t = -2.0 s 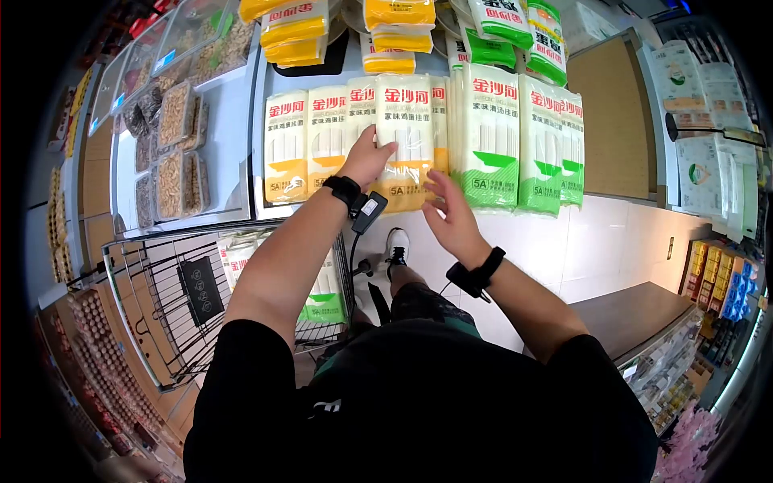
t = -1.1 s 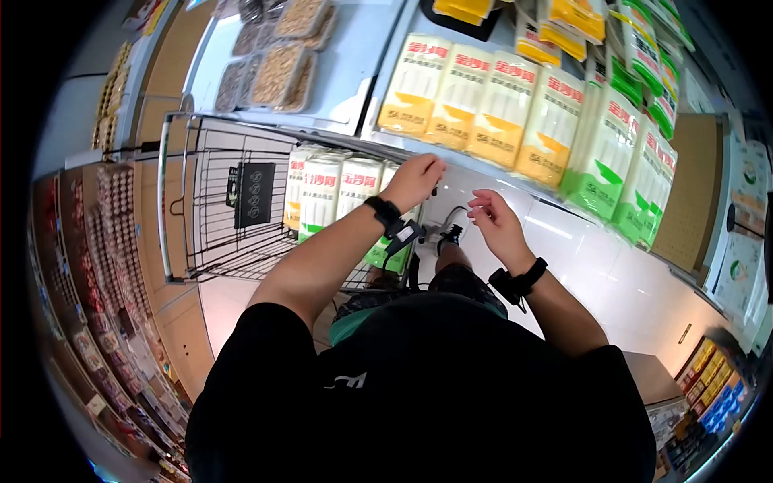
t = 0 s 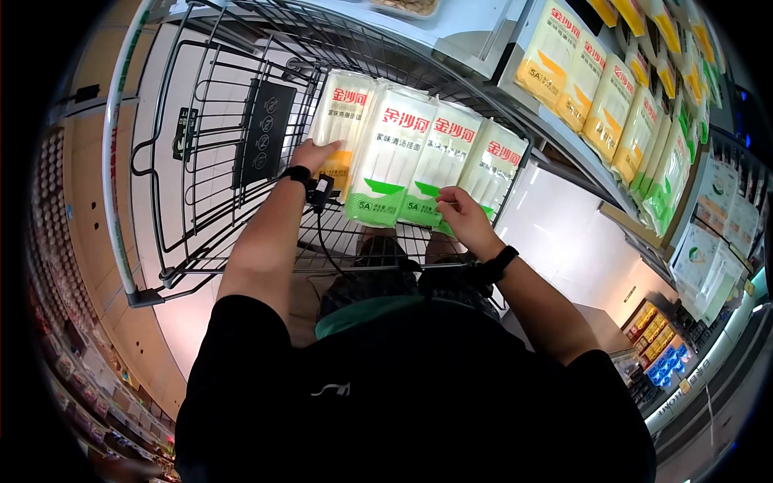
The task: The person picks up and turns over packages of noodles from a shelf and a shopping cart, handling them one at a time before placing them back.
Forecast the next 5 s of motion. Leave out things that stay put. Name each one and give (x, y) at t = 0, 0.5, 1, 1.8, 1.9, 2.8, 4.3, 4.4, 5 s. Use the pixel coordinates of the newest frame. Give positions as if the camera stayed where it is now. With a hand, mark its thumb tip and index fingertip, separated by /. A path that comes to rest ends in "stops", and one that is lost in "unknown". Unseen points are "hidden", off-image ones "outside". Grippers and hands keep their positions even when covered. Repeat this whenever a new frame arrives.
yellow-and-white noodle pack: (341, 133) (332, 145) (636, 282) (670, 331) (677, 327) (626, 200) (617, 108) stops
left hand: (335, 142)/(320, 144) (329, 164)/(326, 155) (613, 322)/(618, 290) (662, 366)/(684, 332) (658, 370)/(683, 329) (628, 220)/(628, 175) (576, 143)/(567, 142) (509, 154)/(504, 152) (395, 171)/(370, 158)
right hand: (441, 201)/(441, 190) (464, 218)/(460, 205) (626, 323)/(634, 287) (657, 362)/(668, 342) (650, 362)/(670, 346) (639, 244)/(642, 217) (588, 194)/(586, 177) (558, 195)/(554, 179) (411, 168)/(411, 165)

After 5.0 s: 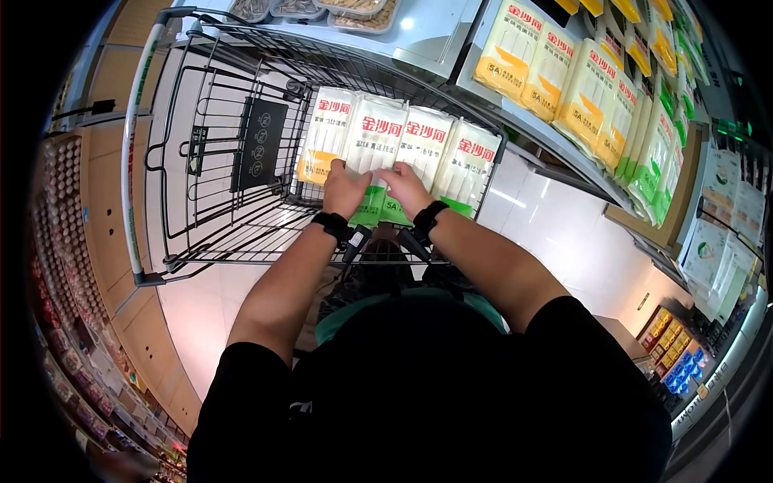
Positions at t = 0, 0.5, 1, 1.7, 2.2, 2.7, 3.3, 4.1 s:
green-and-white noodle pack: (373, 157) (422, 187) (584, 216) (685, 221) (673, 192) (671, 183) stops
left hand: (368, 171)/(348, 162) (414, 205)/(412, 190) (587, 232)/(583, 204) (676, 236)/(688, 211) (658, 205)/(673, 190) (652, 207)/(670, 196) (606, 202)/(601, 181) (348, 154)/(348, 156)
right hand: (381, 167)/(385, 165) (428, 192)/(424, 175) (594, 231)/(593, 203) (688, 226)/(689, 215) (682, 197)/(680, 186) (680, 188)/(681, 183) (690, 232)/(689, 221) (442, 152)/(423, 164)

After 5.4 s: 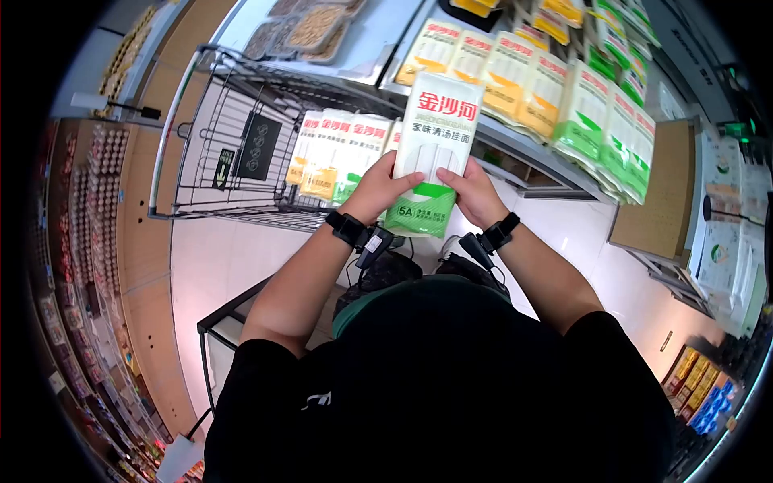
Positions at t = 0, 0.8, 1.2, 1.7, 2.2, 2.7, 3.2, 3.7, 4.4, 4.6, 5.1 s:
green-and-white noodle pack: (432, 155) (601, 162) (609, 137) (606, 129) (613, 132) stops
yellow-and-white noodle pack: (326, 155) (326, 155) (326, 155) (326, 155) (326, 155) (326, 155) (333, 145) (335, 124) (592, 143) (593, 141) (537, 89)
left hand: (423, 174)/(419, 157) (616, 176)/(608, 163) (623, 139)/(613, 133) (624, 132)/(610, 121) (541, 82)/(542, 90) (302, 140)/(309, 149) (328, 156)/(319, 160) (323, 140)/(324, 138) (586, 161)/(577, 133) (589, 138)/(576, 130) (526, 81)/(523, 82)
right hand: (441, 167)/(437, 147) (628, 178)/(631, 166) (639, 146)/(635, 136) (640, 138)/(632, 133) (619, 99)/(603, 88) (373, 119)/(370, 135) (394, 128)/(393, 140) (378, 133)/(380, 132) (598, 176)/(598, 147) (599, 170)/(609, 153) (552, 108)/(556, 98)

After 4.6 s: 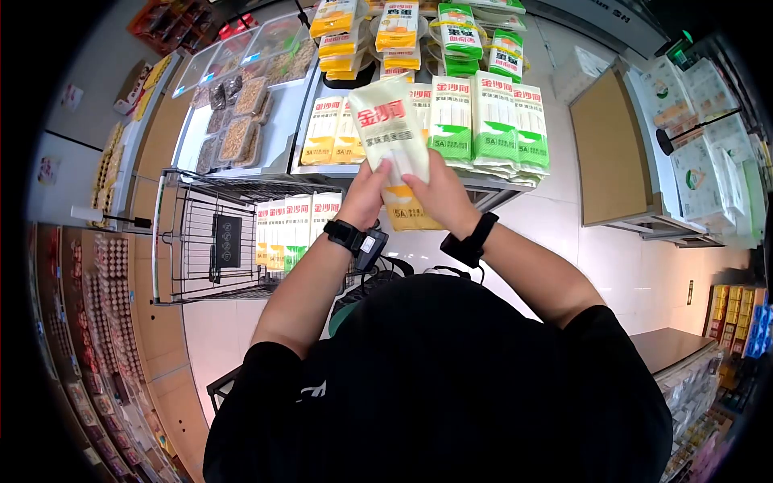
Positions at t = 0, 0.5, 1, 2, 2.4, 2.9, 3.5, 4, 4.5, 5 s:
yellow-and-white noodle pack: (397, 153) (373, 130) (409, 119) stops
yellow-and-white noodle pack: (278, 233) (278, 233) (278, 233) (278, 233) (278, 233) (278, 233) (282, 229) (267, 231) (231, 204) (281, 192)
left hand: (387, 154)/(393, 150) (360, 130)/(367, 129) (400, 110)/(397, 115) (336, 214)/(332, 208) (276, 254)/(282, 254) (243, 249)/(249, 252) (276, 232)/(276, 238) (263, 236)/(268, 236) (232, 227)/(242, 213) (274, 207)/(261, 171)
right hand: (408, 174)/(421, 154) (383, 140)/(390, 128) (417, 114)/(421, 106) (426, 151)/(429, 156) (403, 170)/(407, 179) (294, 221)/(298, 227) (280, 207)/(284, 227) (264, 201)/(265, 212) (226, 234)/(234, 180) (269, 227)/(282, 182)

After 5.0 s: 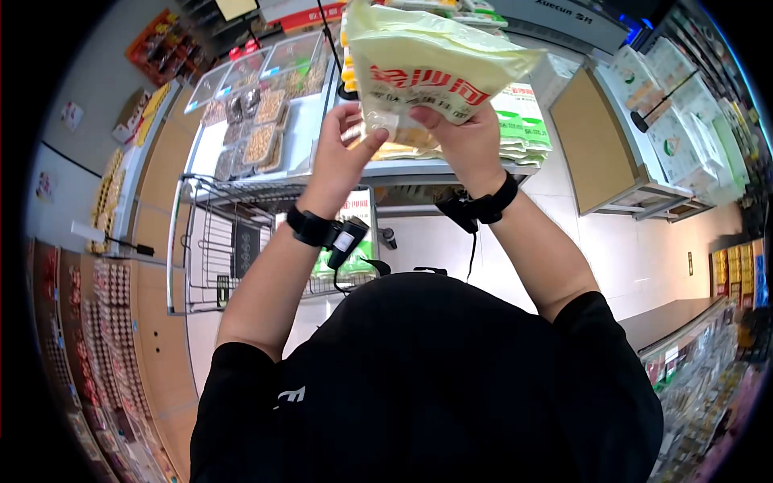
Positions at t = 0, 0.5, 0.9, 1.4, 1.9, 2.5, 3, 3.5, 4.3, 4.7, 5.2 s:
yellow-and-white noodle pack: (423, 87) (423, 43) (298, 146) (385, 90) (386, 123) (492, 113) (492, 103) (446, 94) (397, 121) stops
left hand: (379, 128)/(362, 105) (422, 198)/(462, 179) (416, 205)/(452, 203) (303, 129)/(323, 133) (333, 89)/(382, 92) (461, 83)/(482, 88) (486, 109)/(481, 103) (437, 98)/(437, 94) (389, 111)/(384, 120) (390, 110)/(383, 111) (356, 176)/(364, 181)
right hand: (410, 111)/(424, 80) (398, 53)/(434, 38) (352, 129)/(336, 102) (373, 91)/(402, 71) (382, 118)/(393, 101) (500, 99)/(493, 94) (504, 95)/(495, 89) (450, 87)/(451, 84) (436, 111)/(435, 112) (455, 115)/(452, 113) (487, 140)/(480, 140)

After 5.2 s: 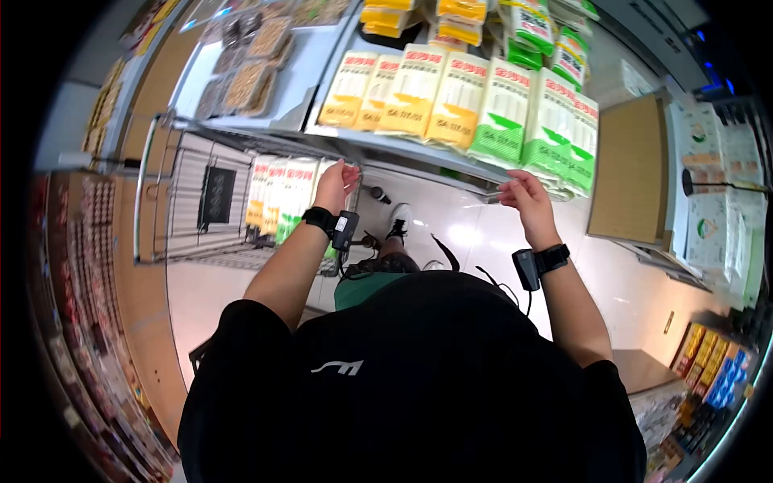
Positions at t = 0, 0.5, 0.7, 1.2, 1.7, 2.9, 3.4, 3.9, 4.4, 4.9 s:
yellow-and-white noodle pack: (274, 196) (274, 196) (274, 196) (274, 196) (280, 188) (264, 122) (333, 121) (375, 82) (376, 82) (356, 81)
left hand: (339, 158)/(349, 165) (236, 246)/(235, 239) (225, 231)/(233, 234) (268, 199)/(273, 207) (281, 200)/(274, 202) (257, 125)/(287, 123) (332, 125)/(339, 124) (376, 80)/(376, 82) (377, 85)/(362, 85) (279, 127)/(284, 125)
right hand: (514, 178)/(506, 171) (405, 198)/(397, 194) (355, 194)/(350, 191) (296, 189)/(299, 187) (313, 193)/(318, 191) (265, 168)/(280, 133) (345, 123)/(355, 111) (414, 139)/(418, 123) (404, 144)/(408, 129) (360, 151)/(358, 143)

